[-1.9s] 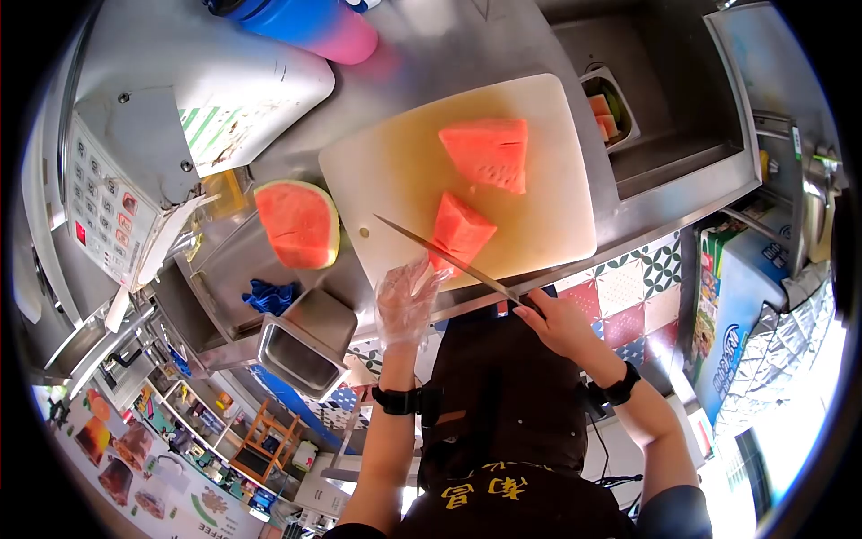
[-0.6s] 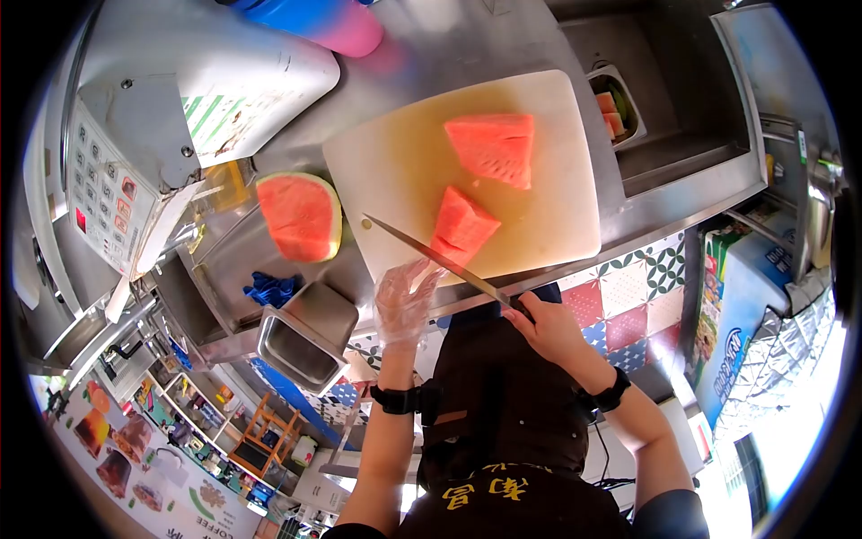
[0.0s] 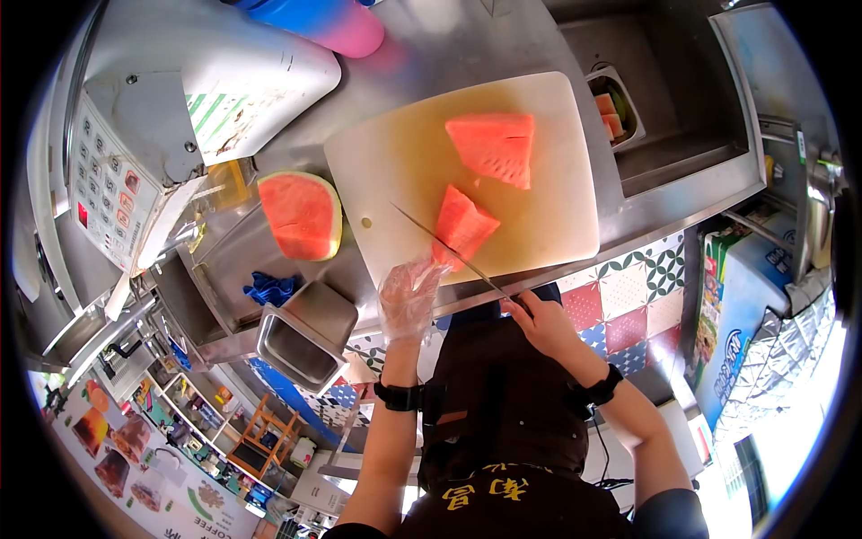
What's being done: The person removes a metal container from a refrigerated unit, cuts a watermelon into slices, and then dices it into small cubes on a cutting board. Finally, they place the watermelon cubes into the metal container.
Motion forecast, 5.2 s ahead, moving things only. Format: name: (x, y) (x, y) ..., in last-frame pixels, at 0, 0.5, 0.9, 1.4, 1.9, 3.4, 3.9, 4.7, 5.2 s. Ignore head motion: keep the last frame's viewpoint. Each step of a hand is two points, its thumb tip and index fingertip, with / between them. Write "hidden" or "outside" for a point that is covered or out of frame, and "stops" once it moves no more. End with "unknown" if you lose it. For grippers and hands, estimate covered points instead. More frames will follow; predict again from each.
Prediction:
long knife with black handle: (458, 256) (446, 260) (456, 260) (437, 258) (445, 256) (537, 252) (533, 253) stops
peeled watermelon block: (462, 229) (462, 227) (462, 227) (461, 228) (461, 227) (475, 222) (475, 220) (472, 215) (476, 210)
left hand: (442, 271)/(429, 262) (435, 271)/(427, 262) (440, 272)/(428, 258) (437, 273)/(427, 260) (435, 269)/(427, 260) (468, 242)/(450, 211) (478, 236)/(452, 206) (468, 232)/(437, 214) (468, 226)/(435, 221)
right hand: (509, 305)/(519, 300) (496, 312)/(509, 307) (496, 302)/(508, 303) (487, 313)/(500, 310) (487, 305)/(499, 303) (562, 294)/(568, 301) (558, 290)/(567, 297) (556, 291)/(563, 298) (553, 295)/(557, 295)

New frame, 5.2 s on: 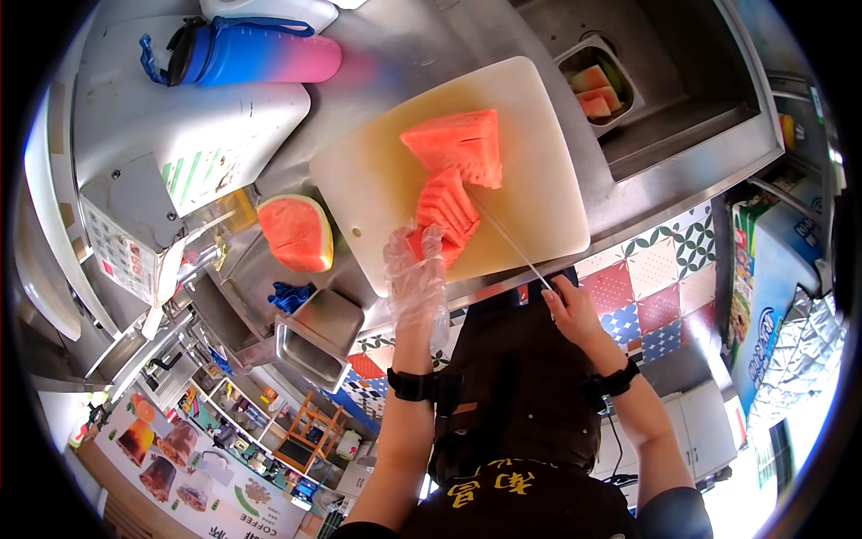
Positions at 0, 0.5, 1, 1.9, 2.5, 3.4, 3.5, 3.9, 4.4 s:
long knife with black handle: (516, 249) (462, 263) (462, 255) (454, 236) (459, 239) (428, 239) (431, 238) (439, 244) (430, 247)
small sliced watermelon chunk: hidden (421, 258) (411, 266) (362, 236) (381, 254) (354, 245) (374, 248) (391, 249) (397, 255)
left hand: (438, 232)/(411, 229) (430, 243)/(411, 243) (397, 259)/(389, 251) (383, 240)/(353, 231) (408, 253)/(353, 244) (372, 252)/(336, 239) (389, 257)/(352, 238) (413, 271)/(371, 244) (417, 267)/(384, 237)
right hand: (541, 292)/(549, 290) (515, 305)/(533, 305) (511, 299)/(528, 299) (497, 285)/(511, 281) (497, 295)/(511, 308) (473, 294)/(490, 303) (477, 292)/(491, 301) (480, 294)/(496, 302) (467, 298)/(488, 305)

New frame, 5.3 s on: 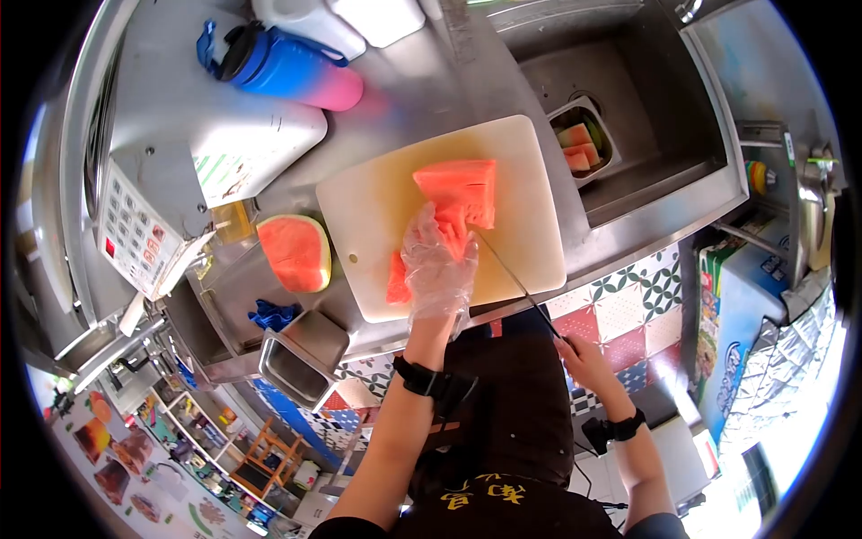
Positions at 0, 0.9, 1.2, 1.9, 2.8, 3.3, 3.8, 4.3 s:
long knife with black handle: (515, 279) (497, 245) (512, 222) (509, 257) (486, 249) (487, 245) (481, 258) (486, 250)
peeled watermelon block: (447, 232) (437, 256) (443, 253) (464, 247) (460, 248) (462, 245) (464, 247) (469, 241)
large peeled watermelon wedge: (462, 189) (462, 189) (468, 172) (483, 157) stops
left hand: (468, 242)/(425, 209) (442, 250)/(420, 231) (442, 245)/(419, 229) (475, 271)/(441, 223) (473, 256)/(432, 231) (468, 255)/(433, 231) (464, 260)/(427, 237) (464, 254)/(428, 230)
right hand: (558, 342)/(564, 352) (538, 277)/(548, 279) (547, 258)/(561, 258) (536, 285)/(547, 291) (532, 291)/(551, 292) (527, 283)/(539, 281) (533, 299)/(553, 299) (527, 284)/(542, 287)

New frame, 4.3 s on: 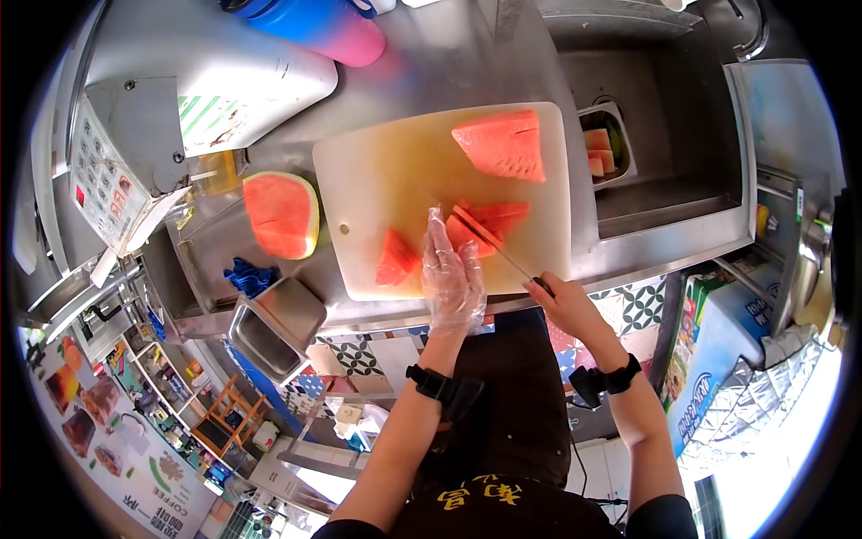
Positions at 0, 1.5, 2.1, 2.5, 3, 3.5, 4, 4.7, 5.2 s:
long knife with black handle: (489, 243) (482, 246) (473, 255) (476, 254) (477, 261) (469, 258) (476, 260) (468, 262) (480, 267)
left hand: (468, 245)/(435, 213) (451, 257)/(433, 229) (445, 257)/(434, 229) (447, 257)/(435, 231) (442, 263)/(429, 240) stops
right hand: (527, 286)/(541, 290) (519, 294)/(531, 296) (522, 311)/(533, 302) (516, 298)/(528, 295) (524, 312)/(533, 309) (517, 313)/(531, 308) (517, 311)/(530, 310) (513, 318)/(528, 317) (513, 315)/(526, 317)

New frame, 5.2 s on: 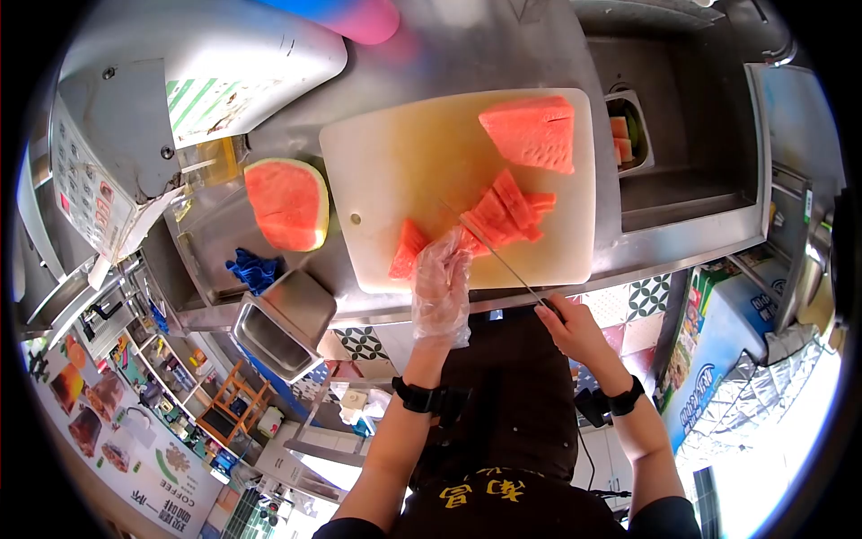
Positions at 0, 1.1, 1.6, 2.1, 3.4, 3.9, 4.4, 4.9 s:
long knife with black handle: (501, 260) (475, 254) (471, 251) (465, 258) (465, 261) (466, 255) (468, 262) (575, 279)
peeled watermelon block: (500, 217) (501, 217) (500, 216) (498, 217) (496, 216) (501, 215) (499, 217) (548, 219)
left hand: (465, 261)/(453, 236) (463, 261)/(447, 236) (462, 264)/(444, 237) (460, 272)/(443, 241) (466, 277)/(445, 245) (467, 270)/(448, 245) (458, 251)/(452, 234) (541, 258)/(572, 193)
right hand: (536, 311)/(548, 312) (521, 314)/(533, 315) (514, 308)/(525, 308) (512, 317)/(522, 317) (500, 316)/(512, 317) (497, 311)/(513, 315) (515, 329)/(521, 319) (579, 334)/(580, 343)

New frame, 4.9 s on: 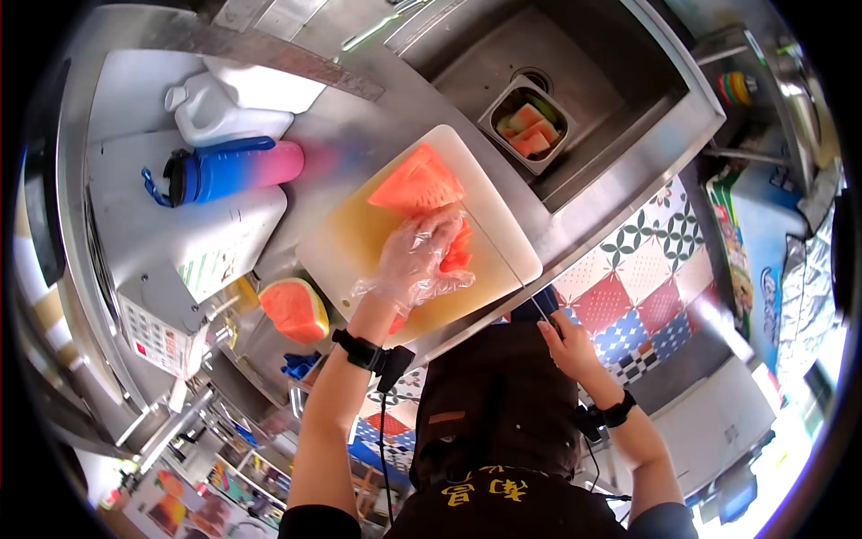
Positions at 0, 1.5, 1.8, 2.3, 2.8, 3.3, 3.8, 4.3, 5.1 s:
long knife with black handle: (519, 278) (428, 245) (438, 248) (439, 252) (453, 250) (445, 258) (436, 256) (431, 252) (438, 263)
peeled watermelon block: (451, 247) (398, 267) (398, 268) (401, 271) (394, 270) (405, 272) (397, 272) (391, 271) (403, 271)
left hand: (466, 278)/(458, 216) (430, 289)/(367, 256) (412, 280)/(367, 274) (442, 281)/(372, 250) (430, 282)/(368, 236) (439, 281)/(374, 254) (382, 278)/(360, 265) (380, 266)/(366, 250) (390, 264)/(381, 257)
right hand: (542, 324)/(554, 330) (470, 283)/(493, 290) (465, 278)/(488, 287) (476, 283)/(500, 286) (482, 280)/(503, 288) (482, 295)/(505, 294) (474, 292)/(497, 291) (469, 287)/(491, 292) (468, 293)/(486, 294)

